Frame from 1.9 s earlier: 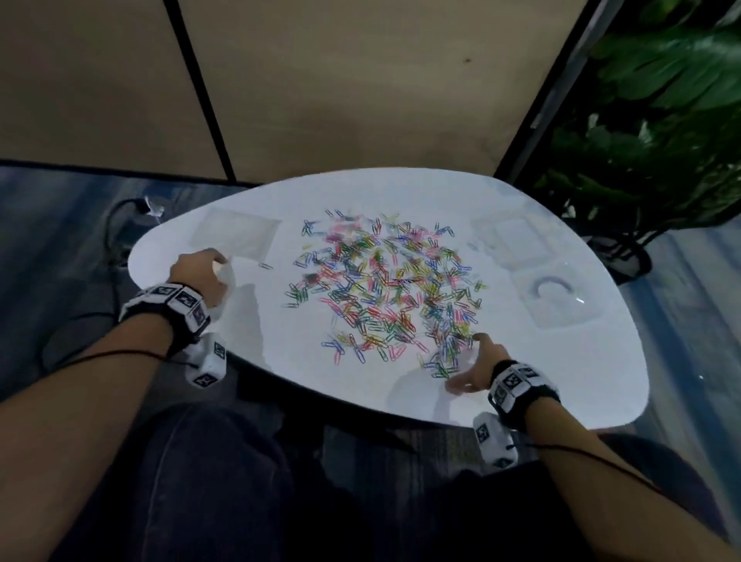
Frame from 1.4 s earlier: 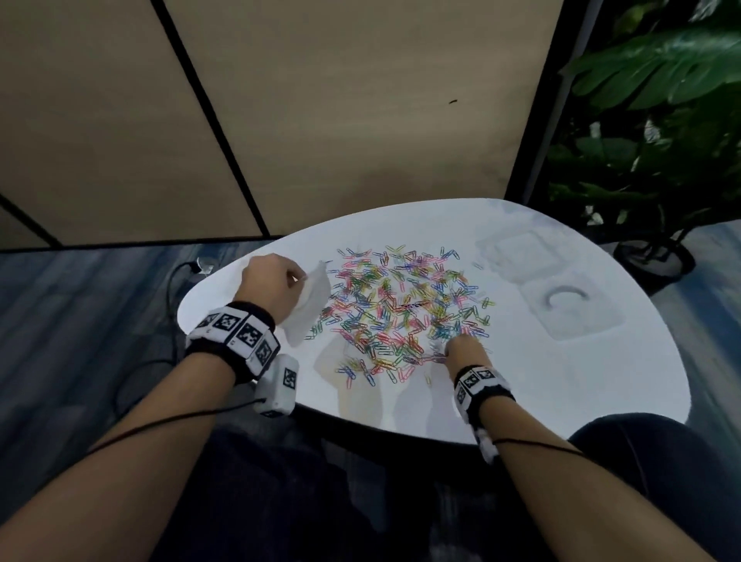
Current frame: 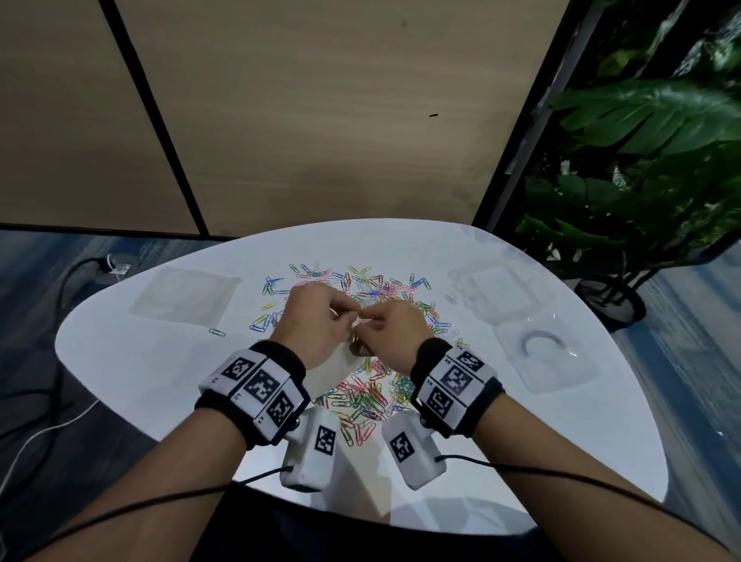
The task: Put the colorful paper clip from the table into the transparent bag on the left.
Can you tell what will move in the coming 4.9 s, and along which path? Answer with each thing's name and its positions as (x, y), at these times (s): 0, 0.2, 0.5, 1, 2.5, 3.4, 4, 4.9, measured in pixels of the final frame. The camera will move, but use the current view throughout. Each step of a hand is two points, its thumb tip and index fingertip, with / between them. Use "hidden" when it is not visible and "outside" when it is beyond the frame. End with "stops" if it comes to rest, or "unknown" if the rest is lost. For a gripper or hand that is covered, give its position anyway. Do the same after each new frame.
transparent plastic bag: (332, 366) (341, 361) (328, 330) (314, 339) (345, 339) (338, 354) (343, 349) (321, 357)
small bunch of colorful paper clips: hidden hidden hidden (399, 386) (344, 340) hidden hidden hidden
left hand: (348, 311)/(356, 305) (341, 306)/(351, 299) (316, 289)/(326, 282) (309, 298)/(313, 294) (330, 299)/(338, 301) (340, 312)/(347, 314) (331, 310)/(346, 310) (318, 315)/(327, 313)
right hand: (362, 327)/(358, 315) (359, 328)/(350, 318) (428, 376)/(436, 349) (422, 384)/(414, 384) (430, 345)/(430, 324) (381, 313)/(377, 311) (382, 316)/(373, 309) (397, 370)/(393, 367)

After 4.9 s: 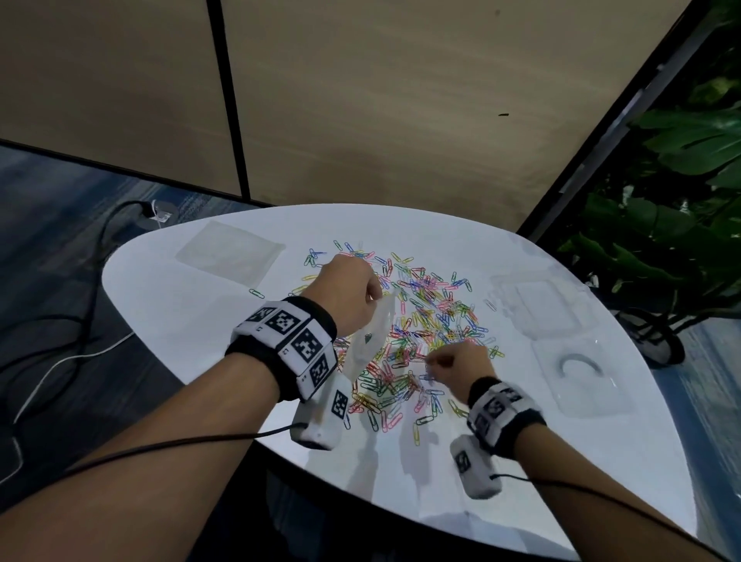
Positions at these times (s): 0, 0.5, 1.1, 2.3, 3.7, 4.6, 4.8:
transparent plastic bag: (370, 335) (378, 354) (392, 329) (361, 333) (360, 332) (366, 334) (354, 348)
small bunch of colorful paper clips: (426, 364) (395, 320) hidden hidden hidden hidden hidden
left hand: (373, 292)/(380, 292) (386, 299)/(397, 303) (381, 286)/(392, 287) (368, 297)/(377, 298) (356, 300)/(368, 295) (362, 300)/(375, 296) (369, 305)/(377, 299)
right hand: (431, 364)/(427, 360) (402, 314)/(400, 312) (437, 310)/(430, 300) (418, 330)/(415, 321) (411, 394)/(413, 352) (406, 301)/(399, 297) (378, 316)/(377, 312)

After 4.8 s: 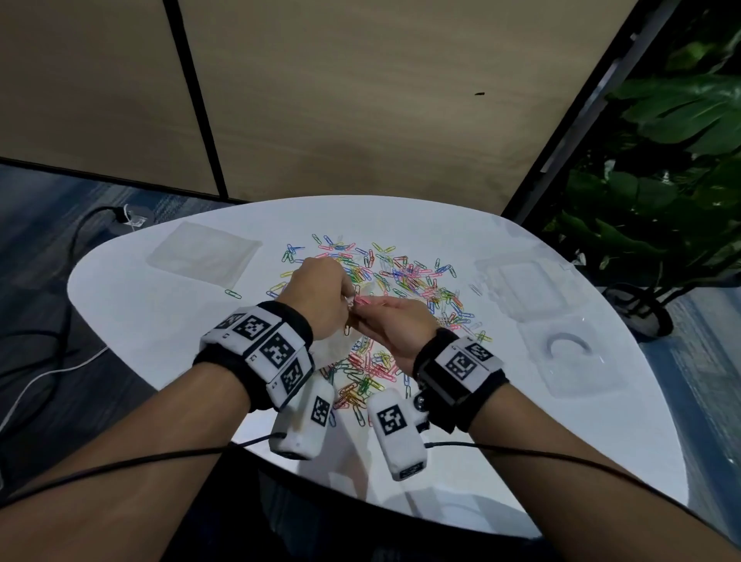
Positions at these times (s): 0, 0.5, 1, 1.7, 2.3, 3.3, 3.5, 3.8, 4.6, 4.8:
transparent plastic bag: (332, 344) (337, 344) (339, 323) (336, 325) (334, 336) (216, 325) (223, 325) (235, 320) (170, 307) (164, 311)
left hand: (345, 298)/(354, 292) (341, 291)/(355, 288) (325, 285)/(344, 284) (328, 293)/(336, 293) (328, 288)/(338, 293) (193, 288)/(210, 294) (209, 291)/(222, 296) (218, 293)/(233, 296) (148, 281)/(162, 286) (145, 280)/(154, 287)
right hand: (355, 310)/(354, 305) (364, 319)/(346, 317) (414, 345)/(408, 328) (406, 342)/(405, 343) (365, 307)/(339, 296) (347, 367)/(339, 367) (352, 349)/(346, 349) (294, 291)/(292, 283) (246, 311)/(243, 294) (229, 334)/(224, 311)

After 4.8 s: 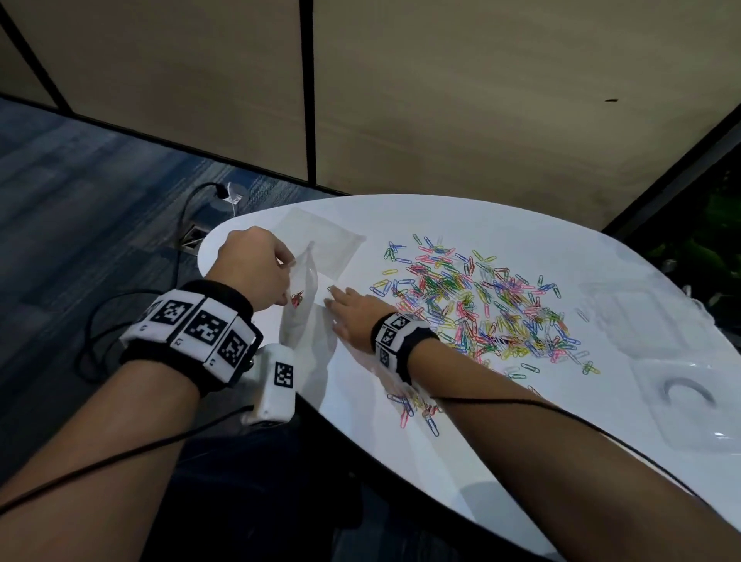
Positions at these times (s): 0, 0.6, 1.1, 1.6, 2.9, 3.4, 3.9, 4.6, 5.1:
transparent plastic bag: (299, 297) (318, 298) (344, 302) (339, 323) (361, 314) (373, 335) (365, 319) (364, 320) (375, 324)
small bunch of colorful paper clips: hidden (396, 325) (369, 264) (346, 308) hidden hidden hidden hidden hidden
small bunch of colorful paper clips: hidden hidden hidden hidden (444, 328) (384, 308) hidden hidden hidden
left hand: (286, 265)/(293, 273) (299, 275)/(314, 277) (322, 282)/(338, 284) (332, 286)/(347, 290) (342, 297)/(361, 292) (373, 301)/(382, 311) (352, 295)/(366, 295) (349, 292)/(362, 287) (362, 297)/(375, 297)
right hand: (336, 323)/(330, 299) (404, 334)/(397, 335) (368, 277)/(368, 271) (356, 310)/(339, 300) (446, 334)/(444, 325) (389, 316)/(381, 312) (393, 315)/(382, 315) (437, 378)/(413, 345) (450, 335)/(452, 325)

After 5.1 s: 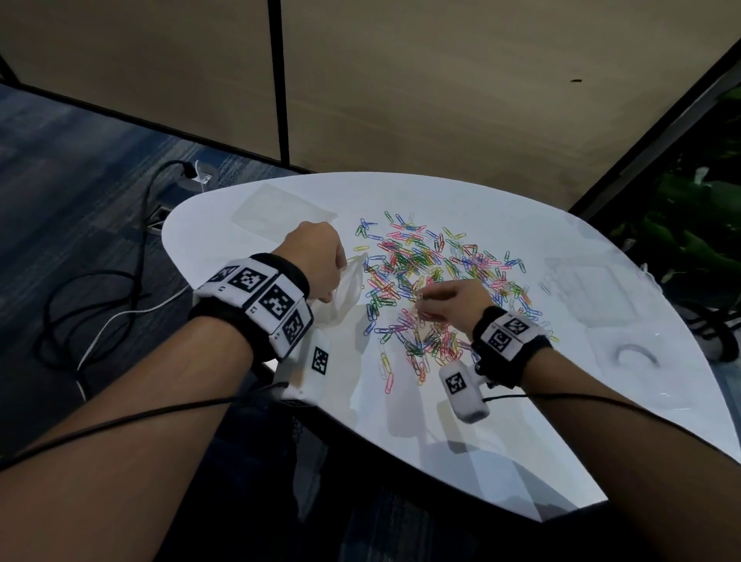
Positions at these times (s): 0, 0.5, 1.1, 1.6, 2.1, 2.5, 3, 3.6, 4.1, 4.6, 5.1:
transparent plastic bag: (342, 295) (353, 319) (353, 316) (355, 300) (357, 300) (368, 305) (357, 317) (350, 294) (346, 294) (352, 293) (355, 311)
small bunch of colorful paper clips: hidden hidden hidden hidden (438, 330) (397, 297) hidden hidden hidden hidden hidden
small bunch of pink paper clips: hidden hidden hidden hidden hidden hidden hidden hidden hidden (412, 318) (371, 280)
left hand: (328, 269)/(341, 270) (366, 286)/(373, 285) (350, 280)/(365, 278) (337, 282)/(351, 272) (343, 273)/(354, 272) (361, 280)/(371, 277) (366, 281)/(375, 278) (333, 273)/(349, 267) (331, 276)/(347, 263) (338, 277)/(353, 267) (358, 279)/(367, 270)
right hand: (417, 306)/(418, 297) (372, 304)/(362, 297) (384, 305)/(354, 307) (448, 377)/(467, 325) (448, 331)/(442, 336) (403, 299)/(400, 295) (365, 297)/(363, 288) (429, 321)/(426, 295) (407, 358)/(409, 313) (414, 315)/(411, 313) (367, 290)/(364, 283)

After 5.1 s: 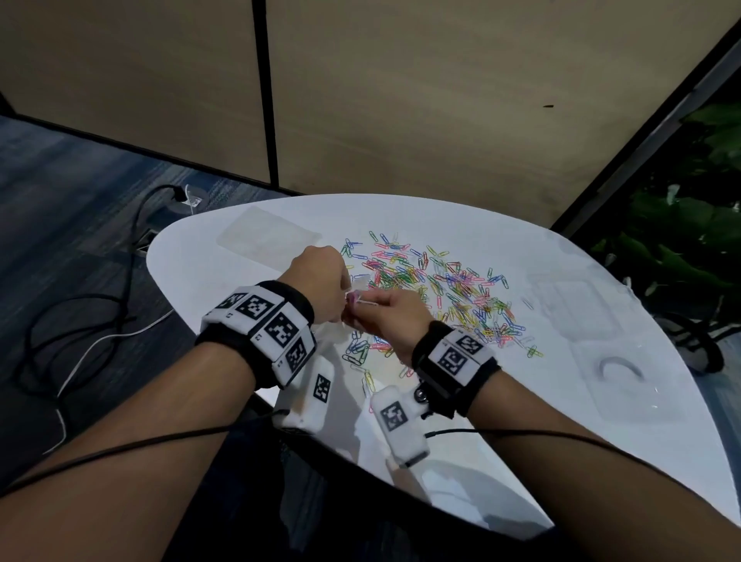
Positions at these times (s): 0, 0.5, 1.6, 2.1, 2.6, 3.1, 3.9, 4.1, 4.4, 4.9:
transparent plastic bag: (336, 330) (328, 311) (312, 309) (331, 313) (325, 330) (319, 310) (339, 315) (344, 318) (342, 334) (344, 325)
small bunch of pink paper clips: (351, 299) (328, 314) hidden hidden hidden hidden hidden hidden hidden hidden
small bunch of colorful paper clips: hidden hidden hidden hidden hidden hidden (411, 328) (395, 292) (357, 308) hidden
left hand: (338, 298)/(347, 289) (313, 291)/(325, 283) (288, 278)/(305, 274) (318, 294)/(329, 284) (328, 294)/(342, 289) (300, 285)/(314, 276) (325, 301)/(340, 287) (332, 295)/(344, 294) (341, 302)/(354, 294) (333, 304)/(346, 296)
right hand: (347, 308)/(344, 302) (364, 297)/(356, 290) (375, 344)/(360, 331) (393, 299)/(393, 293) (341, 316)/(329, 305) (368, 365)/(341, 333) (419, 323)/(414, 319) (405, 297)/(403, 289) (366, 314)/(358, 311) (430, 397)/(447, 366)

